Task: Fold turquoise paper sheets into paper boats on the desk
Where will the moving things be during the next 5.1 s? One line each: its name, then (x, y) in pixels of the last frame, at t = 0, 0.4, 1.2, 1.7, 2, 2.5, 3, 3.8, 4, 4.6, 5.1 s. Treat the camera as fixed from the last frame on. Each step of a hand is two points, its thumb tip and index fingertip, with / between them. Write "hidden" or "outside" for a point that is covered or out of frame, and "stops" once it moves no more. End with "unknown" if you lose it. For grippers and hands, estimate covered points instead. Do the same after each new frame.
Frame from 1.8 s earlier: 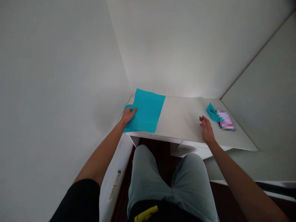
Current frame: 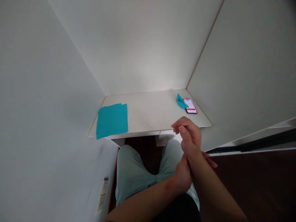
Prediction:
turquoise origami boat paper: (181, 102) (181, 102) (151, 115) (152, 118) (154, 118) (157, 117) (156, 119) (154, 117) (152, 117) (154, 117) (157, 116)
left hand: (192, 150)/(209, 160) (176, 176)/(183, 187) (145, 117)/(138, 110) (145, 116)/(143, 113) (147, 118)/(145, 115) (145, 118)/(145, 121) (146, 118)/(146, 119) (146, 119)/(148, 118) (149, 121)/(148, 117) (142, 119)/(146, 119) (147, 119)/(147, 117)
right hand: (180, 128)/(172, 129) (179, 104)/(181, 104) (158, 123)/(154, 122) (158, 123)/(155, 121) (159, 121)/(157, 116) (164, 117)/(163, 113) (163, 118)/(160, 117) (160, 119)/(159, 119) (160, 118)/(159, 118) (163, 115)/(165, 115) (167, 112)/(170, 112)

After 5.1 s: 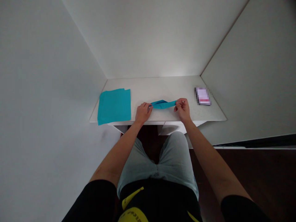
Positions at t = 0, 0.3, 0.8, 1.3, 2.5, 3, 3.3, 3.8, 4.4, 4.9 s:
turquoise origami boat paper: (163, 105) (164, 106) (160, 108) (160, 107) (165, 109) (162, 107) (160, 108) (158, 107) (158, 108) (162, 108)
left hand: (152, 107)/(152, 106) (153, 109)/(154, 109) (152, 110)/(154, 110) (153, 110)/(155, 106) (153, 113)/(155, 112) (153, 114)/(155, 113) (152, 114)/(154, 113) (153, 113)/(154, 111) (153, 108)/(152, 105) (151, 107)/(153, 105)
right hand: (176, 102)/(179, 102) (178, 101)/(180, 101) (157, 109)/(159, 106) (160, 107)/(160, 109) (170, 115)/(170, 114) (166, 108)/(165, 105) (160, 106)/(159, 103) (156, 105)/(156, 105) (160, 91)/(162, 93) (173, 92)/(175, 95)

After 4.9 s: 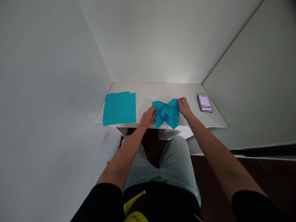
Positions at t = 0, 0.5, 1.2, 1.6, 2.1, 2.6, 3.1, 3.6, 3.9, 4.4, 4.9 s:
left hand: (155, 111)/(157, 109) (154, 110)/(155, 108) (154, 109)/(154, 108) (154, 110)/(154, 107) (152, 109)/(152, 106) (167, 118)/(166, 110) (161, 117)/(157, 107) (163, 112)/(161, 104) (161, 113)/(156, 104) (159, 113)/(155, 104) (162, 114)/(153, 103)
right hand: (177, 98)/(179, 101) (180, 99)/(181, 101) (176, 108)/(183, 104) (187, 108)/(189, 102) (187, 104)/(185, 102) (169, 113)/(167, 110) (164, 113)/(165, 105) (165, 115)/(167, 106) (166, 114)/(167, 105) (161, 113)/(161, 107) (173, 113)/(175, 106)

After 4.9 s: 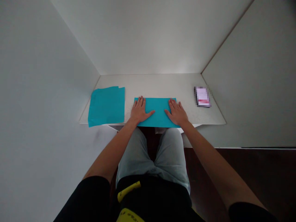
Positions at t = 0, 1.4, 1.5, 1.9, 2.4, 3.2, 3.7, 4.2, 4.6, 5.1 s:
turquoise origami boat paper: (157, 112) (155, 111) (156, 108) (155, 105) (156, 102) (156, 101) (155, 97) (155, 92) (154, 88) (153, 84)
left hand: (154, 110)/(144, 98) (149, 95)/(148, 97) (149, 94)/(148, 96) (151, 91)/(149, 93) (150, 92)/(145, 93) (146, 85)/(145, 86) (146, 84)/(143, 85) (141, 77)/(140, 79) (146, 81)/(146, 82) (146, 81)/(142, 78)
right hand: (165, 110)/(169, 100) (160, 90)/(160, 86) (156, 90)/(155, 87) (159, 93)/(161, 95) (160, 92)/(162, 93) (160, 89)/(163, 91) (159, 88)/(161, 90) (160, 80)/(160, 82) (162, 80)/(162, 80) (164, 78)/(166, 75)

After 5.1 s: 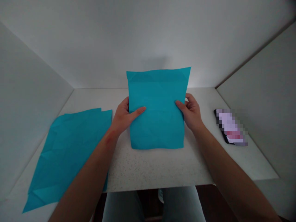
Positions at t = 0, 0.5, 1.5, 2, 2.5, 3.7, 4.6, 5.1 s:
turquoise origami boat paper: (158, 109) (157, 104) (156, 125) (156, 126) (156, 126) (156, 128) stops
left hand: (146, 108)/(139, 97) (139, 102)/(131, 92) (144, 113)/(139, 108) (153, 139)/(153, 117) (141, 140)/(139, 108) (151, 130)/(153, 112) (154, 132)/(154, 115) (154, 131)/(154, 115)
right hand: (176, 103)/(176, 94) (176, 106)/(179, 94) (170, 109)/(173, 110) (162, 135)/(155, 118) (168, 137)/(165, 108) (163, 124)/(157, 119) (218, 120)/(213, 115) (236, 123)/(231, 123)

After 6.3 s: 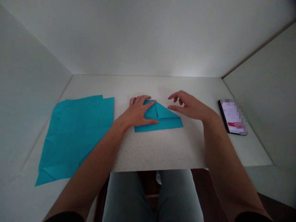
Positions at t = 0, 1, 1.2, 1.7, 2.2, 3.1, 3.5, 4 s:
left hand: (157, 122)/(156, 102) (150, 106)/(151, 108) (150, 110)/(153, 104) (146, 112)/(149, 101) (151, 122)/(151, 111) (150, 115)/(150, 109) (147, 118)/(145, 109) (140, 120)/(137, 112)
right hand: (168, 108)/(168, 100) (159, 108)/(157, 104) (159, 108)/(156, 103) (156, 109)/(153, 101) (156, 111)/(153, 102) (160, 114)/(160, 109) (162, 117)/(164, 104) (169, 118)/(170, 110)

